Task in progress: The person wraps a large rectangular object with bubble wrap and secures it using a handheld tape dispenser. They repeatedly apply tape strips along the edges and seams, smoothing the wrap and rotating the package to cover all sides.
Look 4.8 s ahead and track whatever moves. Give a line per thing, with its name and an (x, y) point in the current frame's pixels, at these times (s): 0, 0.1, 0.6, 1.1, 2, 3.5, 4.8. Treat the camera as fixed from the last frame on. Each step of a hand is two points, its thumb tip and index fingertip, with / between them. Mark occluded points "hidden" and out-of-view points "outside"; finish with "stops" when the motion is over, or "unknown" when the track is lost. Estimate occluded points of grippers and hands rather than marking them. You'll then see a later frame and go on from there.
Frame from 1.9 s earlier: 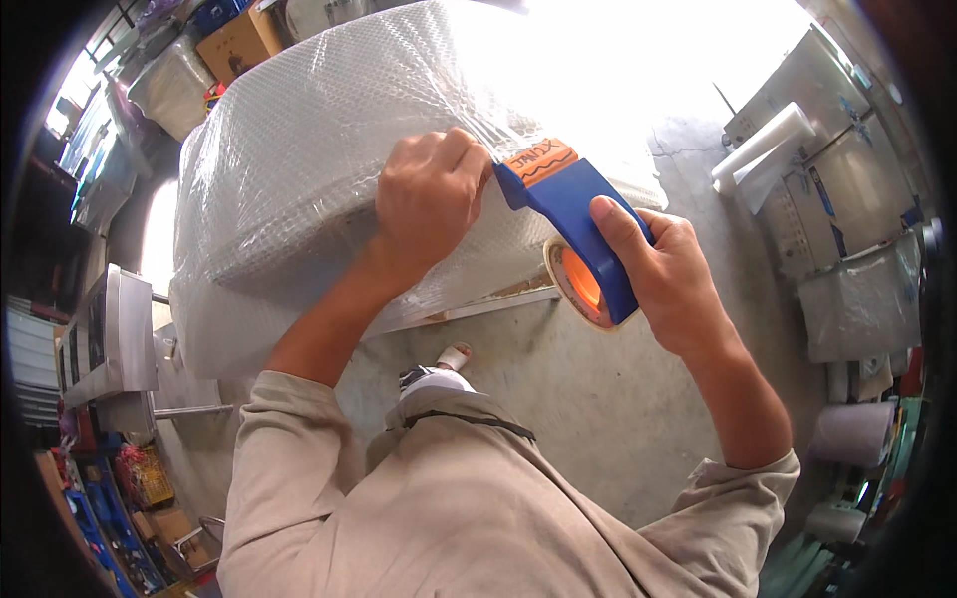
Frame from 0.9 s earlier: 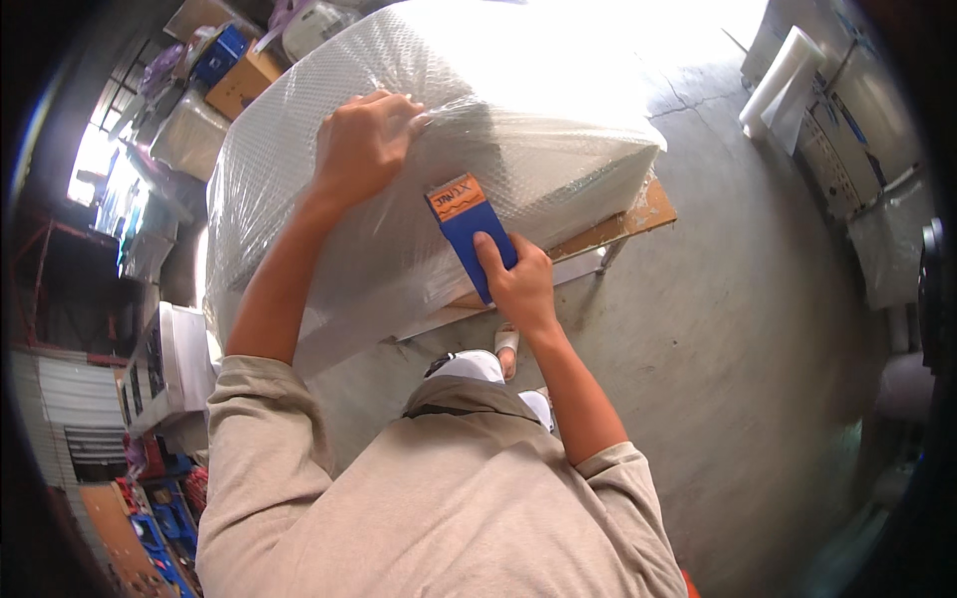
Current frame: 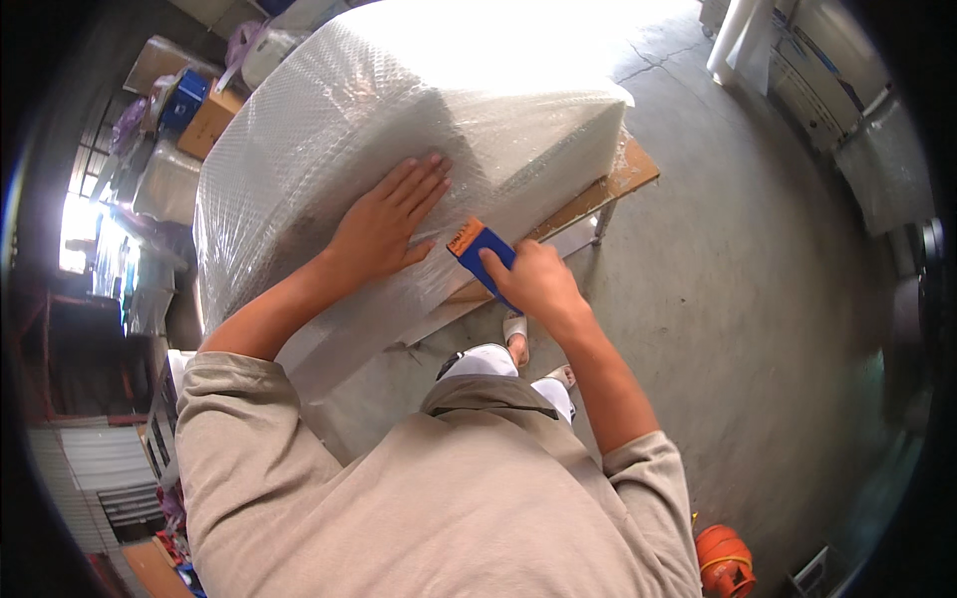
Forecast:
blue and orange tape dispenser: (484, 257) (498, 284) (539, 381) (621, 306) (683, 141) (543, 64) (537, 86)
large bubble wrap sheet: (396, 157) (396, 157) (396, 157) (396, 157) (437, 116) (429, 89) (445, 81)
left hand: (435, 247)/(444, 179) (431, 248)/(441, 181) (452, 267)/(467, 213) (532, 244)/(518, 188) (606, 110)/(607, 142) (588, 102)/(594, 115) (594, 126)/(599, 133)
right hand: (485, 258)/(512, 268) (486, 271)/(513, 272) (540, 376)/(555, 390) (629, 304)/(622, 325) (684, 131)/(686, 150) (456, 31)/(454, 48) (553, 101)/(543, 89)

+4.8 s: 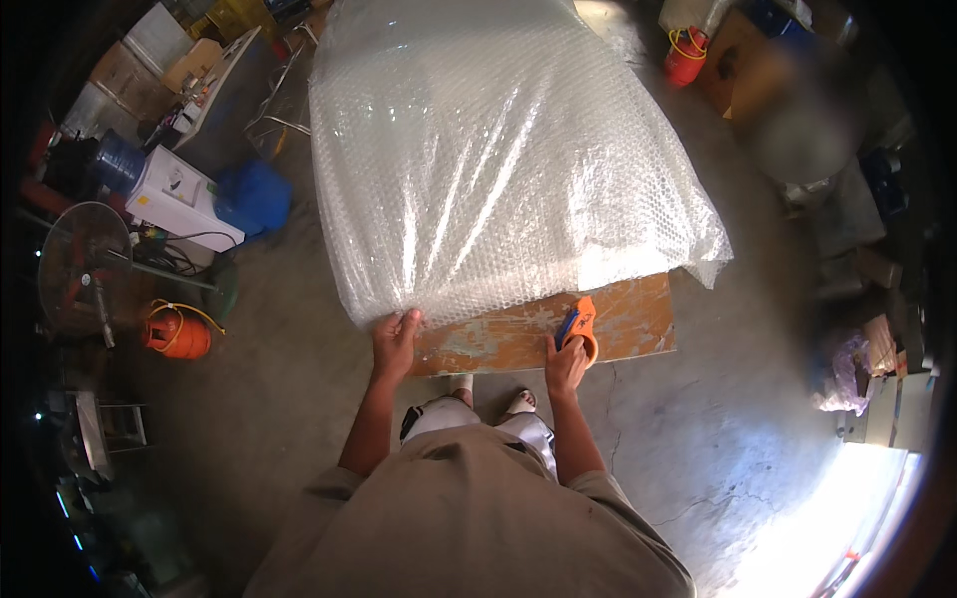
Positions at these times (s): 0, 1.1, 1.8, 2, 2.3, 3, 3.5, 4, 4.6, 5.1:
blue and orange tape dispenser: (577, 332) (451, 336) (446, 348) (443, 334) (444, 320) (441, 323) (449, 351) (468, 364) (532, 398) (510, 358)
large bubble wrap sheet: (493, 157) (488, 169) (488, 180) (489, 176) (500, 162) (500, 162) (500, 162) (500, 162) (500, 162) (539, 156)
left hand: (413, 308)/(419, 319) (420, 322)/(426, 320) (410, 321)/(405, 328) (413, 329)/(416, 321) (417, 376)/(446, 345) (399, 321)/(437, 304) (403, 312)/(441, 300) (410, 312)/(443, 297) (529, 291)/(548, 275) (546, 285)/(544, 272)
right hand: (547, 339)/(571, 338) (453, 338)/(453, 362) (450, 350)/(448, 354) (447, 339)/(448, 332) (442, 331)/(444, 325) (443, 328)/(442, 328) (450, 353)/(454, 361) (471, 360)/(484, 372) (542, 401)/(534, 412) (519, 374)/(523, 364)

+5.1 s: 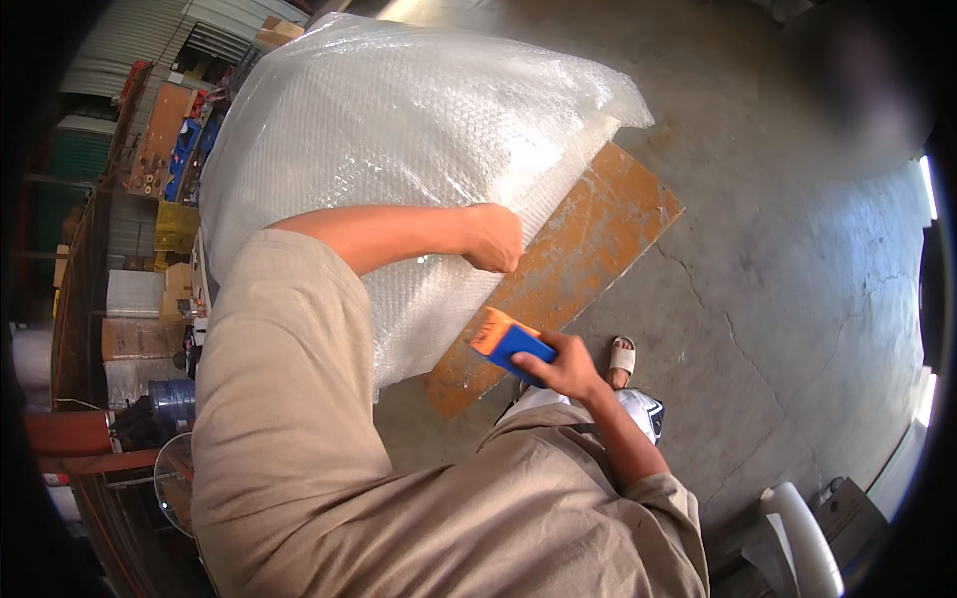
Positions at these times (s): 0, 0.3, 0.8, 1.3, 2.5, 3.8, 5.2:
blue and orange tape dispenser: (510, 345) (457, 317) (483, 312) (506, 325) (501, 256) (577, 243) (598, 244)
large bubble wrap sheet: (407, 164) (405, 171) (401, 163) (403, 174) (410, 135) (379, 163) (393, 163)
left hand: (494, 260)/(484, 251) (498, 260)/(490, 258) (502, 254)/(494, 253) (498, 245)/(493, 246) (537, 207)/(529, 203) (471, 258)/(456, 219) (472, 247)/(455, 194)
right hand: (515, 359)/(528, 342) (458, 322)/(477, 319) (485, 316)/(500, 321) (500, 323)/(527, 319) (505, 260)/(521, 271) (569, 196)/(582, 204) (516, 227)/(503, 260)

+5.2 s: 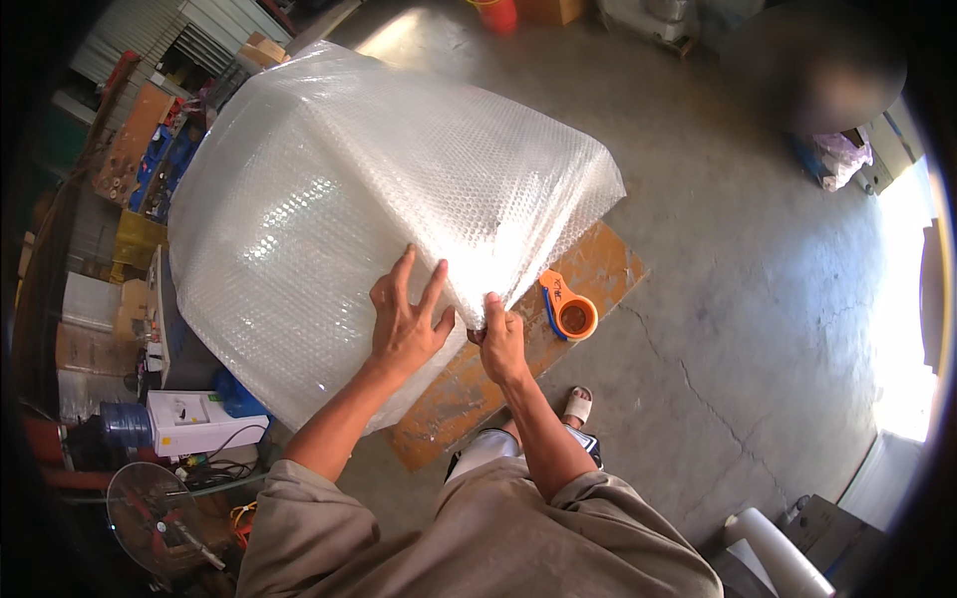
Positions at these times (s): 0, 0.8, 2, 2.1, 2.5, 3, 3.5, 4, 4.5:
blue and orange tape dispenser: (568, 309) (568, 309) (516, 310) (512, 339) (492, 344) (477, 345) (473, 358) (461, 367) (441, 359)
large bubble wrap sheet: (374, 217) (382, 223) (367, 227) (368, 226) (376, 226) (397, 226) stops
left hand: (449, 310)/(441, 260) (464, 283)/(435, 286) (462, 283)/(438, 299) (460, 281)/(435, 298) (458, 285)/(431, 295) (451, 277)/(484, 259) (426, 329)/(482, 268) (425, 331)/(479, 276) (416, 346)/(450, 311)
right hand: (493, 292)/(478, 323) (497, 293)/(494, 319) (532, 289)/(524, 279) (527, 318)/(519, 306) (513, 328)/(490, 343) (497, 339)/(474, 364) (491, 355)/(473, 377) (477, 361)/(460, 383) (455, 347)/(447, 378)

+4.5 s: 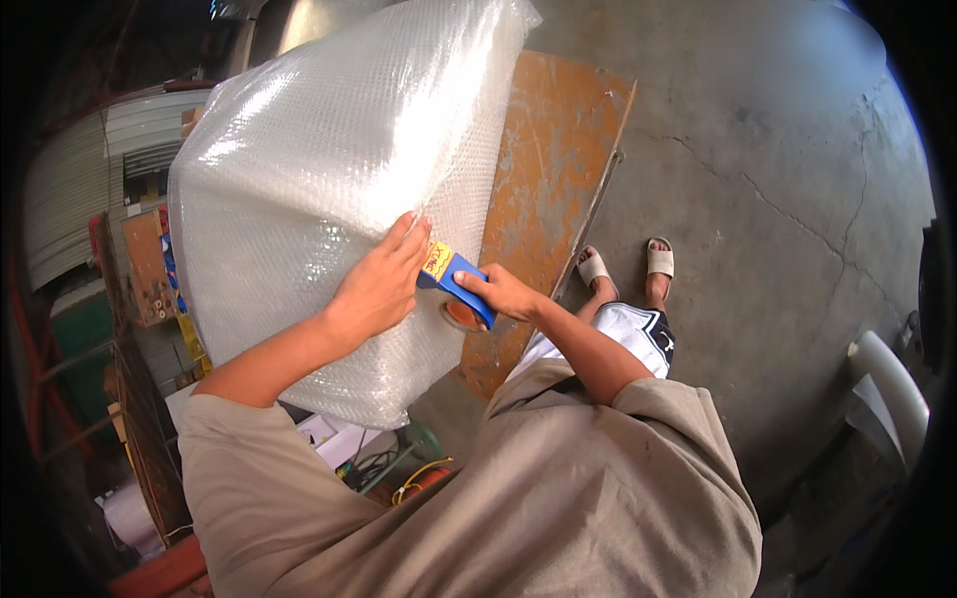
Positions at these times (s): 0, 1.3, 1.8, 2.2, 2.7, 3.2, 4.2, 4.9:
blue and orange tape dispenser: (458, 287) (467, 224) (532, 326) (500, 247) (460, 290) (463, 328) (495, 323) (489, 301)
left hand: (409, 294)/(424, 241) (444, 347)/(450, 314) (423, 308)/(438, 258) (434, 314)/(441, 272) (421, 394)/(422, 371) (425, 339)/(425, 282) (442, 321)/(453, 305) (395, 316)/(397, 316)
right hand: (456, 272)/(469, 305) (468, 196)/(471, 234) (492, 336)/(523, 317) (512, 224)/(506, 265) (455, 267)/(460, 298) (446, 319)/(468, 344) (501, 355)/(501, 302) (490, 327)/(498, 279)

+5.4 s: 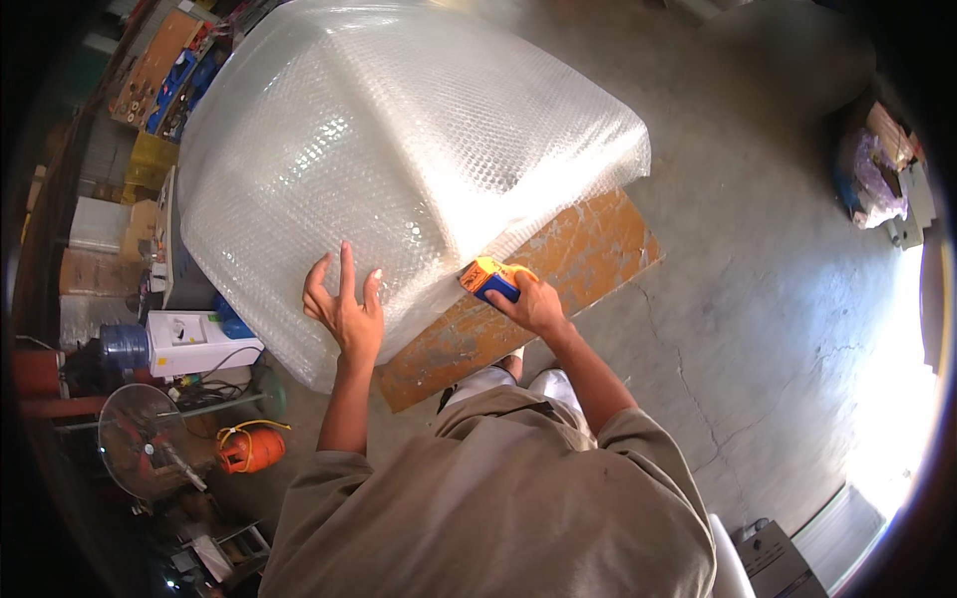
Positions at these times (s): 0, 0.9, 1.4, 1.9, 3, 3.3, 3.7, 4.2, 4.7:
blue and orange tape dispenser: (492, 281) (526, 288) (552, 295) (567, 328) (526, 304) (531, 275) (529, 250) (557, 244) (625, 243)
left hand: (375, 274)/(350, 251) (454, 299)/(474, 266) (466, 287)/(485, 259) (522, 289)/(530, 276) (479, 267)/(488, 273) (377, 229)/(377, 232) (365, 210)/(319, 185) (530, 277)/(550, 238) (493, 257)/(522, 223)
right hand: (488, 294)/(515, 285) (520, 296)/(544, 298) (546, 290)/(567, 296) (569, 339)/(585, 324) (531, 325)/(538, 277) (537, 295)/(556, 257) (533, 257)/(549, 240) (547, 245)/(563, 240) (564, 250)/(583, 242)

